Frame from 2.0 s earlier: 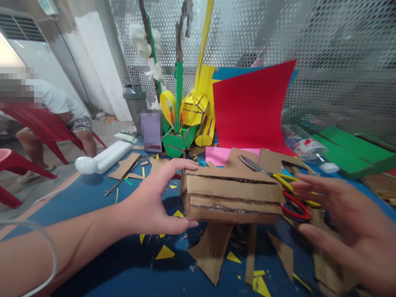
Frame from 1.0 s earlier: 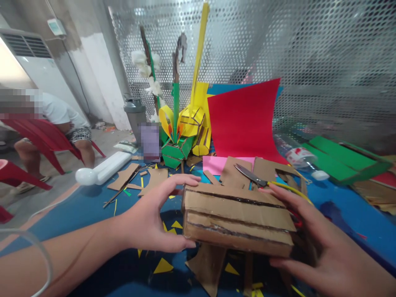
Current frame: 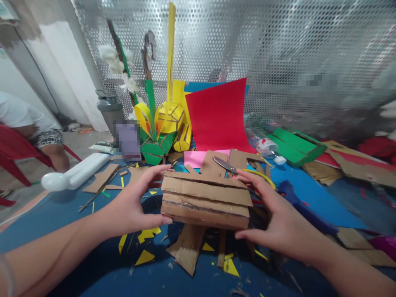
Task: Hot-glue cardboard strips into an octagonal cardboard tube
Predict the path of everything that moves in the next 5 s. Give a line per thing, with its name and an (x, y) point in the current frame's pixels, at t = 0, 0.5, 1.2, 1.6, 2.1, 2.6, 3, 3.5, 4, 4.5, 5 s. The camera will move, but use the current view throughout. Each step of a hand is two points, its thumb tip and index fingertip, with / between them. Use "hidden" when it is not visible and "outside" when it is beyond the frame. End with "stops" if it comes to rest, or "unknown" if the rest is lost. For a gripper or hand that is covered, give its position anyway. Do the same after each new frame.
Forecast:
octagonal cardboard tube: (206, 200) (203, 200) (195, 194) (204, 183) (231, 198) (238, 214) (237, 208) (231, 198) (224, 191) (219, 186) (216, 179)
left hand: (169, 222)/(171, 168) (172, 220)/(169, 163) (174, 221)/(154, 150) (210, 225)/(203, 136) (230, 228)/(270, 178) (227, 255)/(226, 180) (218, 229)/(208, 154) (209, 207)/(207, 153) (200, 192)/(201, 154) (197, 189)/(203, 157) (193, 185)/(203, 155)
right hand: (230, 229)/(233, 172) (227, 228)/(230, 174) (219, 224)/(220, 171) (222, 228)/(235, 159) (225, 232)/(259, 162) (227, 225)/(265, 184) (228, 231)/(284, 193) (230, 227)/(286, 199) (237, 218)/(289, 191) (233, 210)/(267, 184) (232, 197)/(246, 170)

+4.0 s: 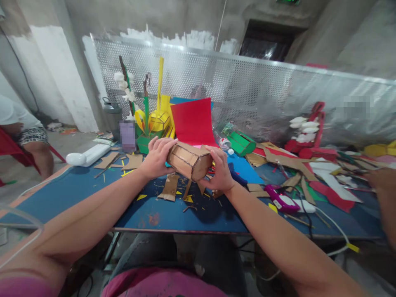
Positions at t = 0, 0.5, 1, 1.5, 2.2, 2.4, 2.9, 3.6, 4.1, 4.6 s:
octagonal cardboard tube: (189, 161) (188, 161) (188, 159) (188, 158) (187, 157) (189, 156) (186, 151) (181, 151) (165, 172) (161, 175)
blue hot glue gun: (238, 177) (238, 177) (238, 177) (238, 177) (238, 177) (238, 177) (234, 168) (241, 166) (233, 179) (222, 185)
left hand: (178, 166)/(178, 142) (176, 166)/(180, 145) (174, 164)/(180, 144) (174, 163)/(179, 144) (174, 161)/(179, 143) (175, 163)/(180, 143) (183, 173)/(180, 147) (185, 176)/(181, 156) (164, 200)/(164, 166) (163, 204)/(150, 168)
right hand: (197, 177)/(210, 152) (197, 176)/(206, 153) (197, 171)/(203, 151) (199, 168)/(203, 151) (199, 167)/(202, 149) (200, 168)/(203, 148) (229, 168)/(236, 164) (232, 166)/(237, 164) (225, 179)/(218, 180) (219, 187)/(211, 189)

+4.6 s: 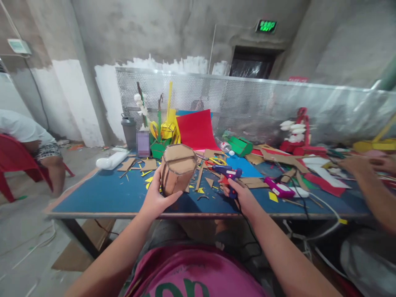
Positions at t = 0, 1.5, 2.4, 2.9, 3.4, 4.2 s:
octagonal cardboard tube: (178, 169) (184, 177) (184, 176) (183, 174) (182, 174) (182, 178)
blue hot glue gun: (228, 175) (231, 182) (233, 184) (237, 188) (242, 184) (239, 176)
left hand: (183, 191)/(168, 165) (184, 194)/(170, 169) (184, 193)/(171, 168) (184, 193)/(170, 169) (187, 196)/(176, 174) (189, 201)/(177, 175)
right hand: (226, 177)/(219, 181) (224, 192)/(215, 192) (226, 192)/(222, 199) (229, 198)/(226, 205) (240, 193)/(223, 194) (241, 181)/(226, 192)

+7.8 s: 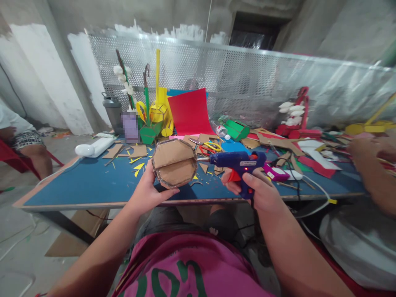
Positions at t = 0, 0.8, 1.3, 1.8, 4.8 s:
right hand: (239, 172)/(229, 183) (236, 166)/(221, 178) (236, 165)/(223, 177) (237, 169)/(223, 180) (238, 168)/(225, 179)

